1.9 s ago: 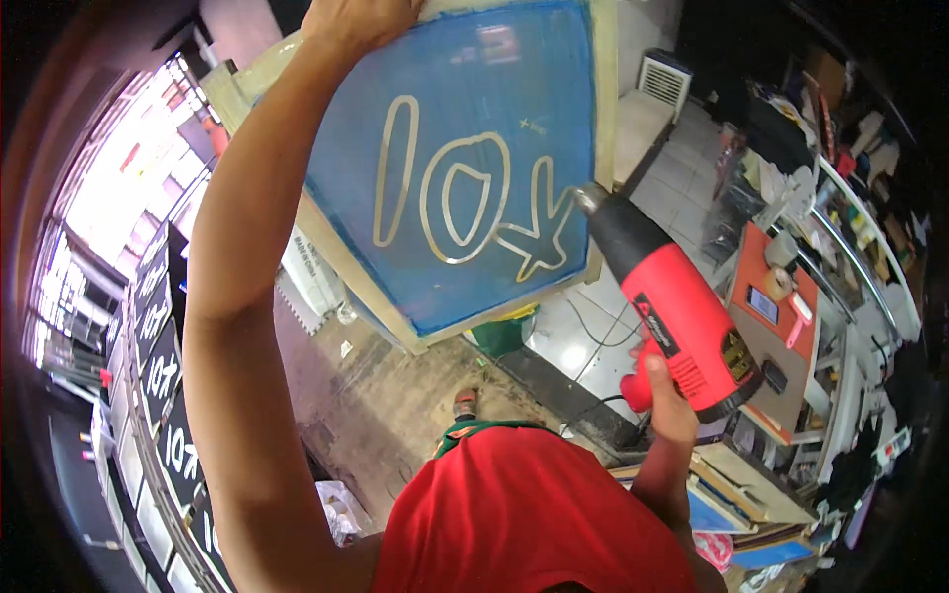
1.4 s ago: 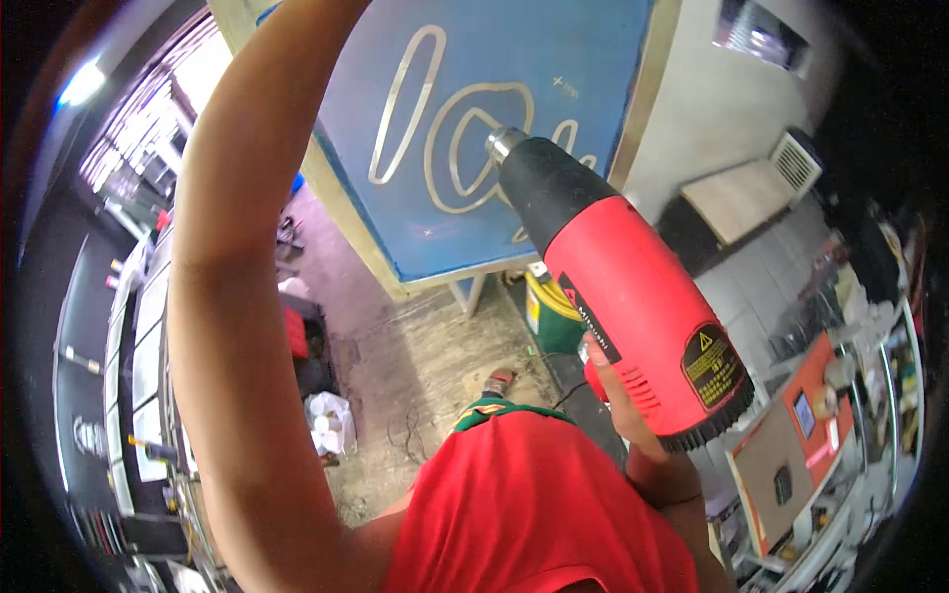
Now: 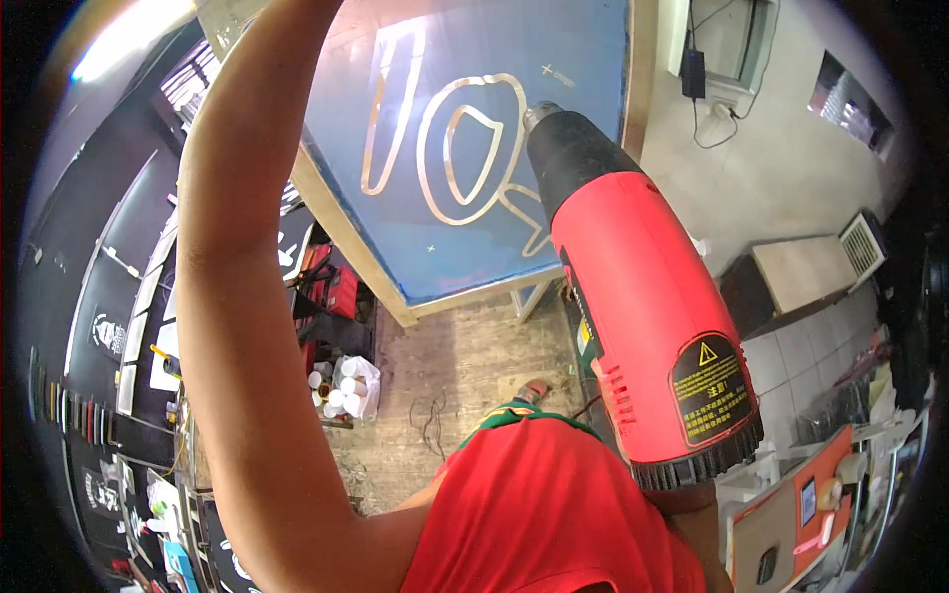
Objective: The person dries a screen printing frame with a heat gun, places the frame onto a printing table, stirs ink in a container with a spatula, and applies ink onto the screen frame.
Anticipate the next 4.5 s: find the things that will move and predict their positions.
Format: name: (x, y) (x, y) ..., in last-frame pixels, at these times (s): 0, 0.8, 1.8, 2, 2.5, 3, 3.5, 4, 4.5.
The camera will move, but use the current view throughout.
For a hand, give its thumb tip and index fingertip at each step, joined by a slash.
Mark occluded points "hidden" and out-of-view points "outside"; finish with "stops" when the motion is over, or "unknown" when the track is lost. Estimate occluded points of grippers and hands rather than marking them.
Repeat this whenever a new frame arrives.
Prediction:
wooden screen printing frame with blue KOI mesh: (460, 141) (432, 162) (401, 178) (396, 162) (381, 162) (377, 163) (373, 160) (368, 151) (358, 202)
red heat gun: (641, 296) (660, 243) (627, 307) (625, 306) (622, 325) (644, 318) (652, 330) (676, 335) (640, 318)
left hand: outside outside outside outside outside outside/(227, 18) (238, 1)/(221, 28) (236, 17)/(217, 44) (227, 50)/(207, 79)
right hand: (597, 354)/(605, 324) (612, 310)/(622, 277) (614, 376)/(608, 356) (606, 376)/(604, 349) (606, 407)/(604, 369) (629, 395)/(633, 362) (640, 392)/(646, 369) (660, 383)/(680, 363) (622, 362)/(635, 338)

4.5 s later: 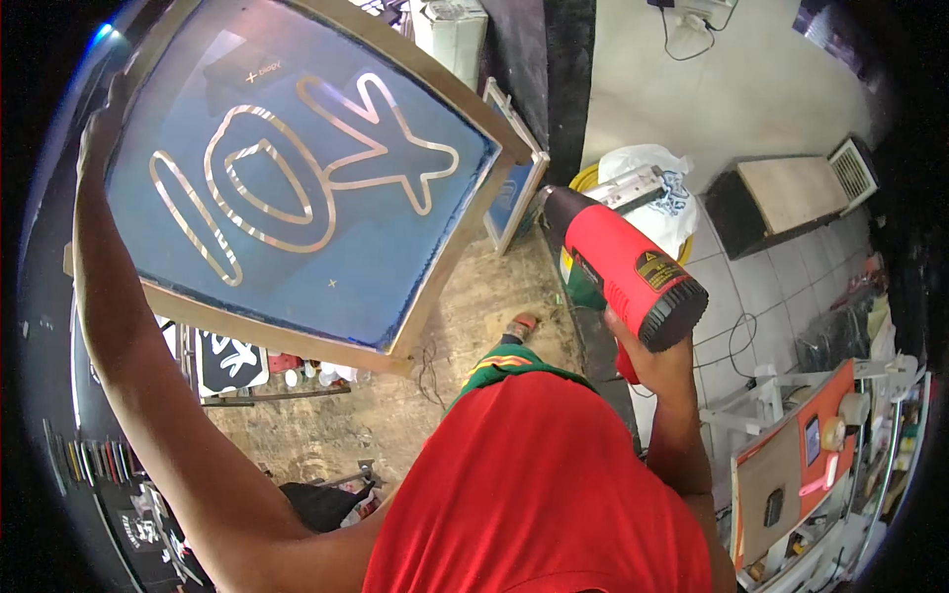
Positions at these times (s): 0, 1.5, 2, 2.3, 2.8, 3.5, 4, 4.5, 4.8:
wooden screen printing frame with blue KOI mesh: (297, 175) (431, 348) (372, 333) (357, 336) (387, 333) (402, 308) (367, 311) (388, 327) (394, 308)
red heat gun: (623, 270) (678, 312) (658, 298) (655, 292) (635, 278) (495, 321) (657, 271) (655, 285) (645, 268)
left hand: (121, 75)/(114, 107) (413, 347)/(393, 345) (281, 347)/(280, 356) (260, 390)/(276, 401) (314, 413)/(325, 412) (318, 396)/(323, 391) (316, 317)/(307, 328) (350, 302)/(339, 300) (354, 288)/(342, 289)
right hand: (605, 322)/(618, 292) (658, 334)/(669, 320) (640, 321)/(646, 312) (635, 321)/(643, 311) (621, 309)/(625, 298) (496, 344)/(498, 326) (649, 284)/(674, 242) (630, 290)/(653, 291) (613, 265)/(642, 278)

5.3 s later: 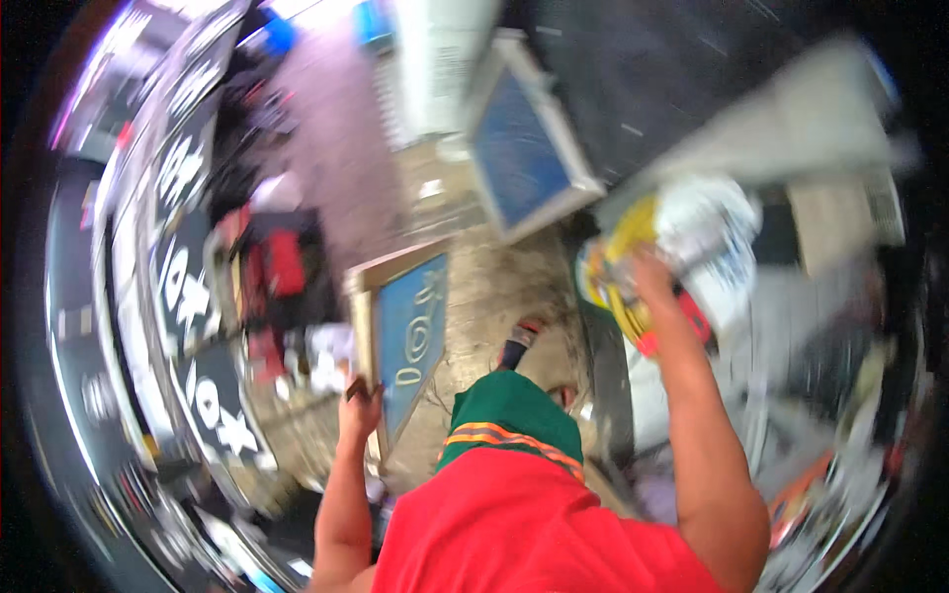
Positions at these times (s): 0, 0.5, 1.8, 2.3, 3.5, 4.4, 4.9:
wooden screen printing frame with blue KOI mesh: (411, 344) (438, 443) (547, 564) (548, 588) outside outside outside
metal squeegee: (675, 255) (656, 243) outside outside outside stops
left hand: (379, 385)/(366, 380) (440, 475)/(426, 478) (551, 586)/(566, 583) outside/(565, 591) outside outside outside
right hand: (636, 267)/(634, 253) (644, 237)/(639, 218) outside outside outside outside outside

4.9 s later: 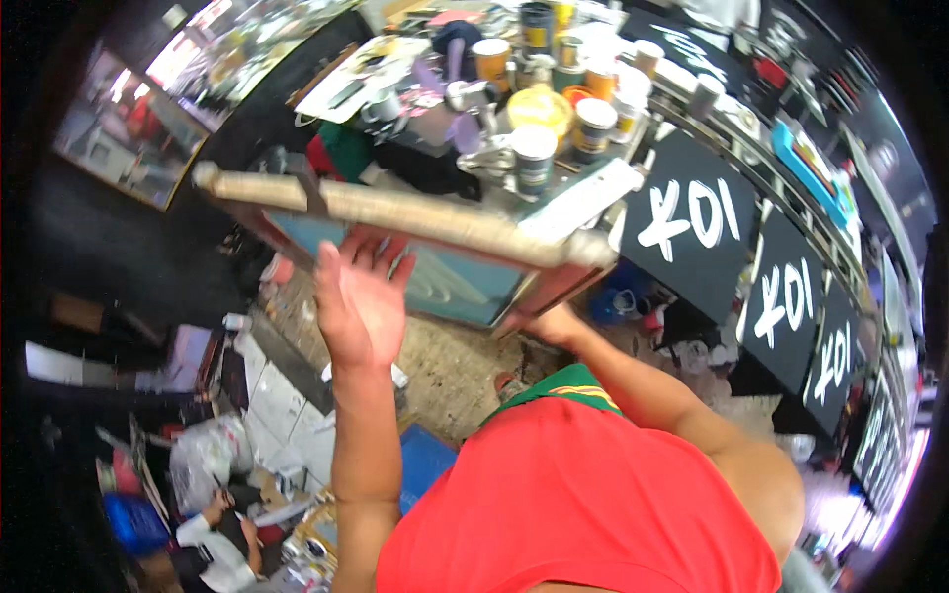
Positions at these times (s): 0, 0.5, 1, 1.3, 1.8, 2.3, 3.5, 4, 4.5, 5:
wooden screen printing frame with blue KOI mesh: (408, 252) (601, 193) (705, 257) (732, 266) (717, 250) (686, 230) (691, 214) stops
metal squeegee: (581, 203) (581, 203) (581, 203) (591, 196) (575, 190) (591, 176) (589, 192) (603, 200) (603, 191) (690, 247)
left hand: (315, 249)/(364, 215) (391, 274)/(430, 263) (576, 219)/(576, 242) (601, 221)/(583, 207) (529, 233)/(532, 200) (551, 240)/(550, 214) (542, 244)/(544, 213) (549, 245)/(557, 212) (546, 229)/(561, 195) (614, 239)/(654, 227)
right hand: (505, 330)/(511, 310) (795, 201)/(762, 211) (754, 368)/(733, 373) (767, 373)/(748, 380) (764, 342)/(751, 351) (747, 296)/(735, 311) (676, 338)/(663, 354) (689, 318)/(673, 329) (671, 372)/(669, 378) (715, 289)/(745, 260)

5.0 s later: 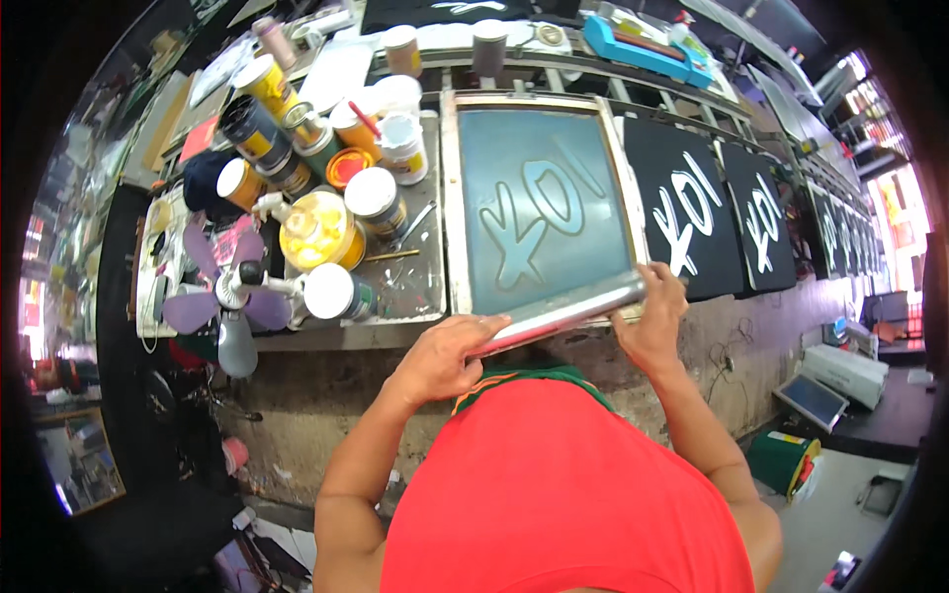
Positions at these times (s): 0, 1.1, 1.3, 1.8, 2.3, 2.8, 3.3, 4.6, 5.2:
metal squeegee: (560, 313) (551, 272) (550, 279) (574, 278) stops
black ink container: hidden hidden hidden hidden (811, 150) (811, 150) (811, 150) (825, 255) (805, 337)
yellow spatula: hidden hidden hidden hidden (828, 147) (828, 147) (828, 147) (765, 277) (719, 351)
left hand: (473, 357)/(507, 317) (436, 379)/(429, 359) (440, 394)/(434, 378) (500, 417)/(497, 403) (624, 391)/(614, 382) (738, 308)/(728, 311) (774, 233)/(770, 233) (881, 262)/(873, 257) (869, 353)/(868, 349)
right hand: (610, 312)/(631, 266) (572, 263)/(551, 248) (562, 255)/(545, 238) (632, 481)/(631, 474) (654, 506)/(648, 508) (749, 409)/(747, 415) (811, 203)/(819, 204) (823, 273)/(816, 240) (795, 340)/(796, 323)

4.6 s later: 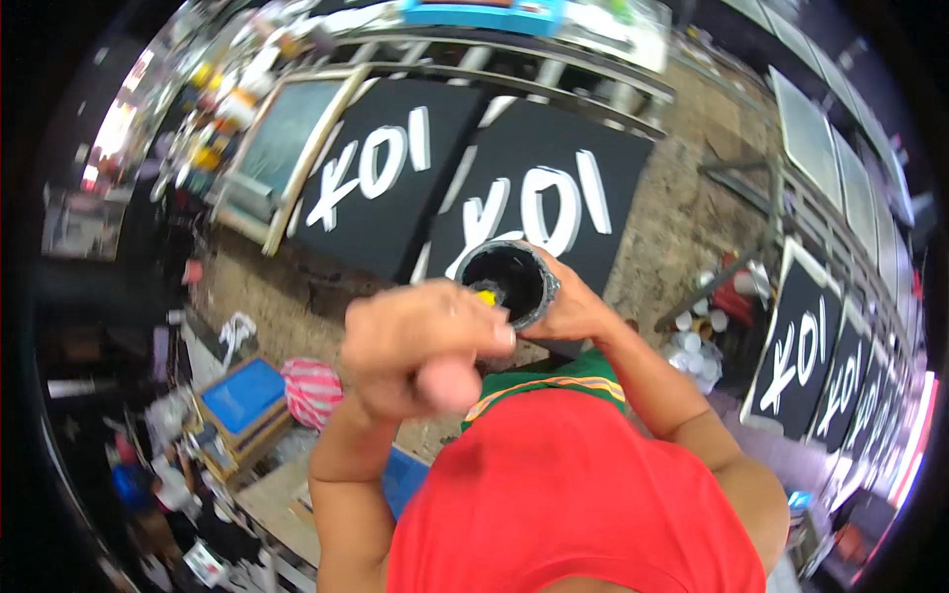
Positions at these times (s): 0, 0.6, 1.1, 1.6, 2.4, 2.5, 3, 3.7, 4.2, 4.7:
black ink container: (506, 285) (290, 341) (231, 287) (196, 272) (170, 237) (170, 227) (190, 177) (186, 165) (187, 165) (225, 173)
yellow spatula: (486, 299) (378, 345) (315, 341) (283, 293) (255, 241) (250, 242) (269, 202) (254, 179) (252, 156) (343, 153)
left hand: (489, 381)/(505, 338) (253, 463)/(258, 455) (152, 344)/(166, 357) (138, 301)/(142, 317) (135, 273)/(138, 277) (133, 267)/(133, 266) (143, 203)/(145, 206) (125, 165)/(133, 179) (124, 161)/(132, 173) (171, 150)/(168, 144)
right hand: (516, 331)/(506, 245) (321, 355)/(278, 306) (252, 300)/(227, 262) (212, 283)/(196, 258) (185, 247)/(170, 213) (185, 233)/(172, 199) (200, 189)/(195, 154) (189, 177)/(186, 147) (191, 174)/(188, 147) (213, 192)/(226, 170)

